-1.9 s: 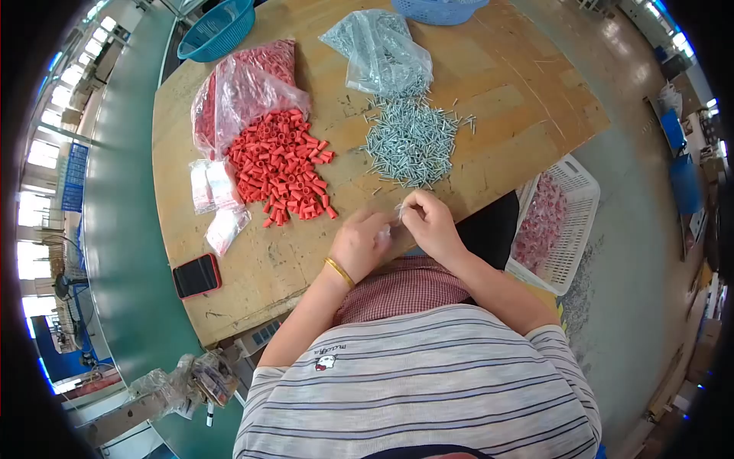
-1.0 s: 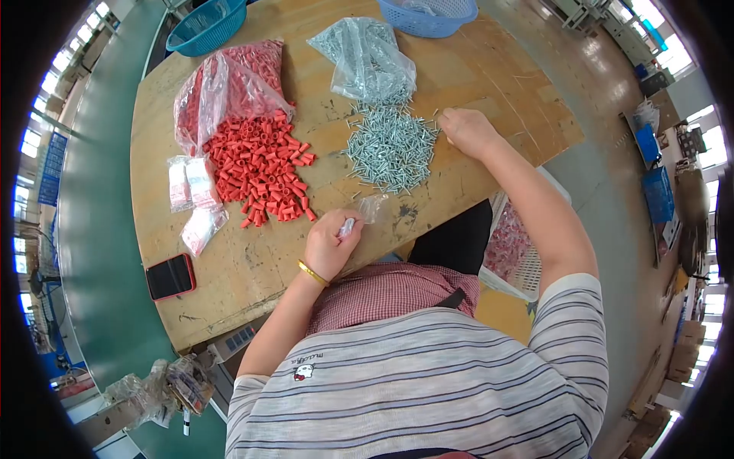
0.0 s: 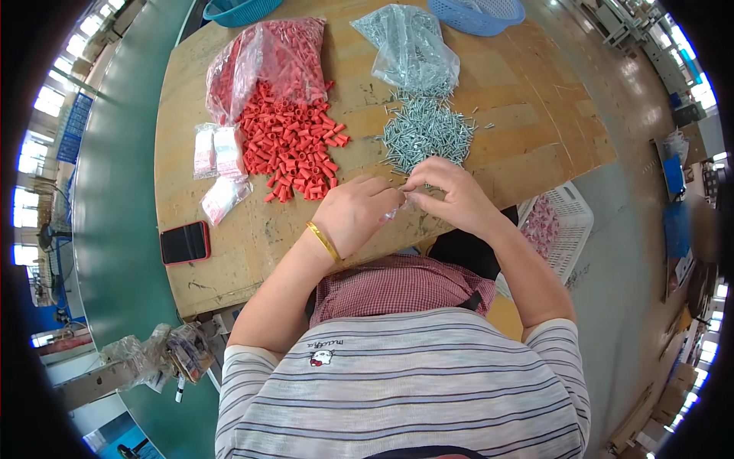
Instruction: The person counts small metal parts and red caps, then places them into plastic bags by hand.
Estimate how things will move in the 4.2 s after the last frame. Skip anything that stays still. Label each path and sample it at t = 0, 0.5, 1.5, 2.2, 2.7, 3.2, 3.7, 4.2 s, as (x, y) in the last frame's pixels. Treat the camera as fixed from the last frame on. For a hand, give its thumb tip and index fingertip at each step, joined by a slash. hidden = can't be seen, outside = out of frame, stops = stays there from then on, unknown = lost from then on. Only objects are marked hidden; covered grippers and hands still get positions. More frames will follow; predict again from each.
bundle of small clear bags: (390, 213) (367, 230) (356, 224) (369, 210) (356, 201) (361, 204) (393, 211) (407, 220)
small clear zip bag: (404, 201) (397, 217) (377, 213) (384, 201) (395, 200) (402, 206) (438, 223) hidden
pinch of red caps: hidden hidden (369, 193) (386, 197) (398, 205) (402, 212) (439, 231) hidden
left hand: (384, 214)/(398, 201) (373, 233)/(376, 225) (361, 226)/(361, 217) (371, 212)/(378, 199) (382, 203)/(380, 191) (385, 205)/(386, 201) (413, 213)/(417, 207) (416, 222)/(417, 209)
right hand: (416, 198)/(413, 189) (359, 176)/(357, 167) (379, 199)/(380, 188) (391, 193)/(382, 180) (411, 193)/(408, 192) (415, 198)/(414, 203) (452, 213)/(452, 214) (511, 220)/(512, 217)

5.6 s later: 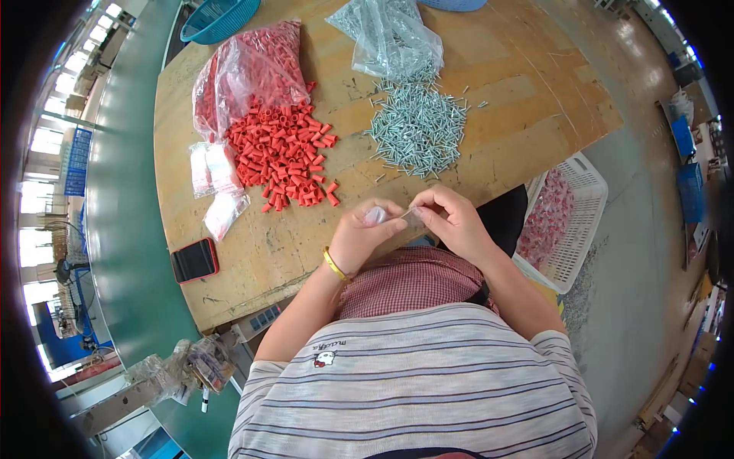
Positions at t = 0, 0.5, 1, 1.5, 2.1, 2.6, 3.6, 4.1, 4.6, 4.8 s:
bundle of small clear bags: (375, 215) (371, 215) (377, 220) (381, 220) (384, 223) (376, 226) (370, 225) (360, 235) (343, 256) (342, 251)
small clear zip bag: (407, 215) (403, 208) (402, 209) (402, 209) (407, 207) (400, 209) (390, 213) (370, 216) (358, 242) (358, 238)
pinch of silver screws: hidden hidden hidden hidden hidden (473, 99) (398, 176) (367, 208) (361, 250) (361, 246)
left hand: (402, 220)/(399, 213) (393, 217)/(388, 212) (399, 220)/(392, 217) (398, 218)/(392, 212) (395, 221)/(398, 210) (391, 224)/(391, 216) (375, 225)/(376, 217) (360, 238)/(363, 222) (348, 256)/(350, 247) (345, 250)/(347, 241)
right hand: (418, 213)/(416, 207) (417, 210)/(421, 203) (410, 216)/(411, 209) (408, 221)/(413, 216) (417, 207)/(414, 208) (484, 104)/(481, 103) (406, 178)/(407, 170) (382, 212)/(376, 202) (336, 207)/(329, 200) (346, 199)/(339, 195)

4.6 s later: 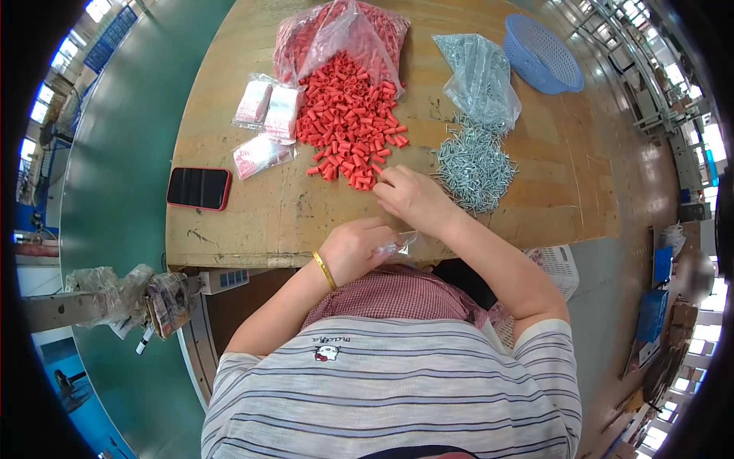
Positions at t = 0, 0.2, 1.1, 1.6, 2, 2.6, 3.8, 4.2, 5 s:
bundle of small clear bags: (385, 249) (383, 244) (401, 219) (403, 215) (406, 203) (418, 209) (430, 219) (427, 220) (419, 214)
small clear zip bag: (406, 242) (404, 239) (420, 214) (426, 205) (436, 218) (443, 221) hidden hidden hidden
pinch of red caps: (381, 180) (395, 184) (412, 198) (422, 207) (433, 222) hidden hidden hidden hidden
left hand: (389, 251)/(396, 243) (386, 245)/(393, 237) (401, 221)/(409, 212) (405, 218)/(416, 206) (429, 212)/(430, 210) (438, 217)/(439, 217) (445, 227)/(442, 224) (448, 232)/(448, 230) (441, 223)/(445, 219)
right hand: (389, 202)/(386, 193) (401, 200)/(398, 193) (431, 203)/(422, 186) (445, 202)/(437, 184) (452, 216)/(449, 214) (453, 223)/(454, 222) (441, 245)/(441, 239) (458, 230)/(456, 223) (464, 226)/(462, 226)

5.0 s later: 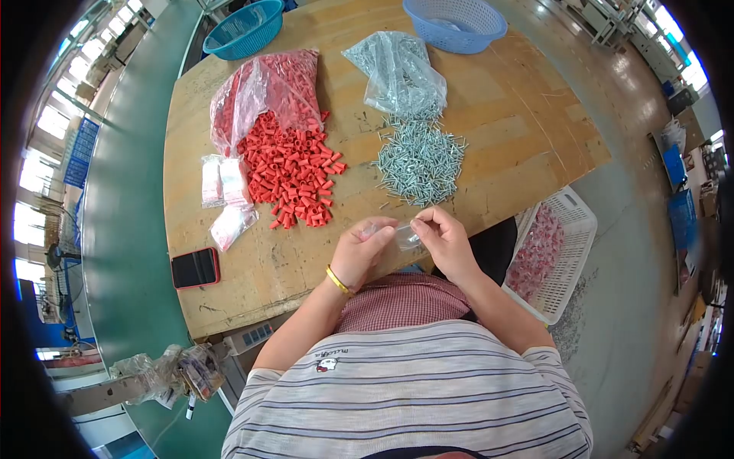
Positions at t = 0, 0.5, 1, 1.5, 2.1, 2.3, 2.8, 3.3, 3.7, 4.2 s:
bundle of small clear bags: (367, 231) (368, 234) (373, 234) (375, 237) (390, 247) (378, 240) (373, 238) (373, 234) (378, 235) (383, 234)
small clear zip bag: (407, 236) (401, 240) (405, 231) (402, 226) (409, 232) (397, 228) (388, 224) (390, 221) (393, 222) (398, 221)
left hand: (390, 231)/(395, 225) (395, 238)/(392, 235) (394, 236)/(388, 231) (394, 236)/(390, 235) (393, 248)/(399, 234) (385, 244)/(386, 234) (376, 240)/(375, 232) (372, 236)/(375, 229) (379, 238)/(380, 229) (384, 234)/(385, 225)
right hand: (412, 225)/(413, 226) (410, 232)/(408, 228) (413, 229)/(417, 221) (406, 234)/(410, 228) (415, 231)/(415, 233) (432, 202)/(437, 196) (432, 186)/(430, 183) (424, 181)/(427, 176) (418, 179)/(417, 168) (424, 175)/(422, 169)

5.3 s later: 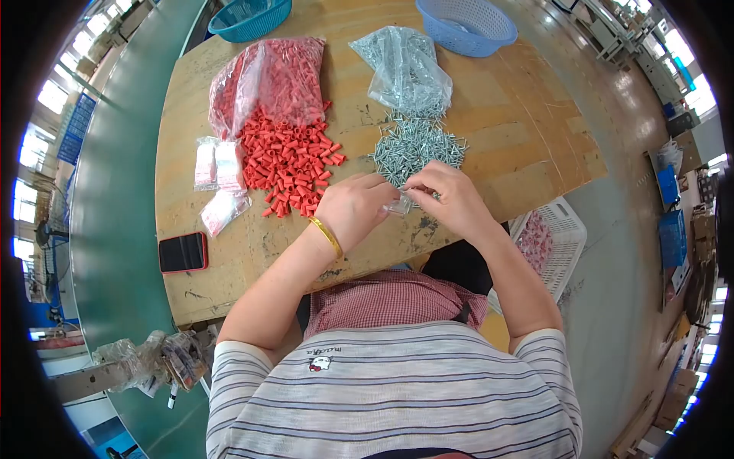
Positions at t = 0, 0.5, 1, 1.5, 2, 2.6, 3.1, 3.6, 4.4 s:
bundle of small clear bags: (390, 207) (380, 200) (326, 206) (333, 239) (326, 224) (365, 213) (364, 208) (345, 200) (386, 217)
small clear zip bag: (401, 202) (401, 198) (376, 206) (358, 229) (351, 210) (374, 206) (372, 202) (383, 203) (417, 238)
pinch of silver screws: (405, 190) (404, 181) (382, 224) (362, 239) (356, 221) hidden hidden hidden hidden
pinch of red caps: hidden hidden hidden (324, 156) (322, 160) (353, 171) (387, 183) (384, 209) (413, 242)
left hand: (384, 210)/(395, 197) (379, 203)/(386, 193) (348, 213)/(350, 210) (338, 243)/(338, 234) (334, 224)/(334, 215) (357, 215)/(364, 201) (359, 208)/(365, 199) (369, 200)/(371, 193) (407, 221)/(409, 220)
right hand: (414, 193)/(411, 186) (412, 182)/(412, 177) (419, 160)/(418, 154) (334, 167)/(329, 161) (335, 171)/(332, 167) (370, 184)/(370, 177) (375, 190)/(374, 184) (392, 193)/(389, 191) (426, 219)/(427, 219)

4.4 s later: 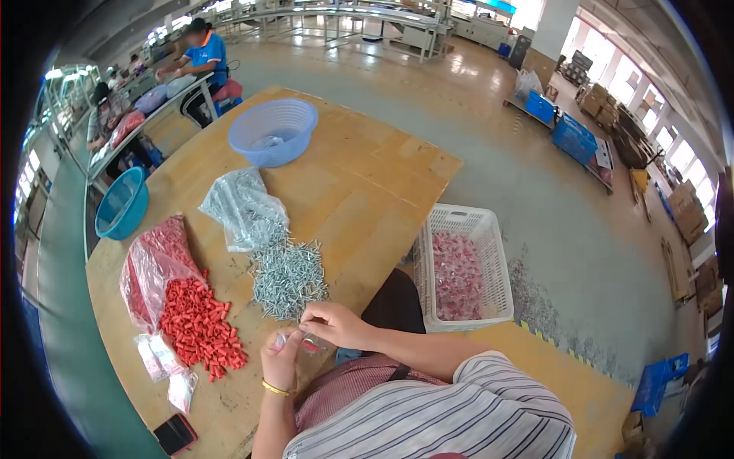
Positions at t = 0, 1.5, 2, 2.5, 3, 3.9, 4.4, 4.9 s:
bundle of small clear bags: (281, 341) (278, 350) (282, 351) (287, 352) (288, 352) (283, 349) (275, 367) (264, 382)
small clear zip bag: hidden (306, 345) (309, 345) (303, 338) (306, 344) (299, 343) (284, 347) (274, 366)
left hand: (297, 334)/(298, 333) (296, 343)/(294, 342) (299, 347)/(295, 342) (301, 345)/(293, 348) (303, 347)/(296, 347) (293, 347)/(288, 343) (285, 363)/(279, 358) (269, 376)/(265, 373)
right hand: (305, 327)/(307, 325) (307, 337)/(309, 337) (310, 338)/(306, 332) (303, 336)/(305, 332) (307, 338)/(302, 333) (308, 340)/(298, 328) (287, 342)/(280, 335) (233, 346)/(229, 343)

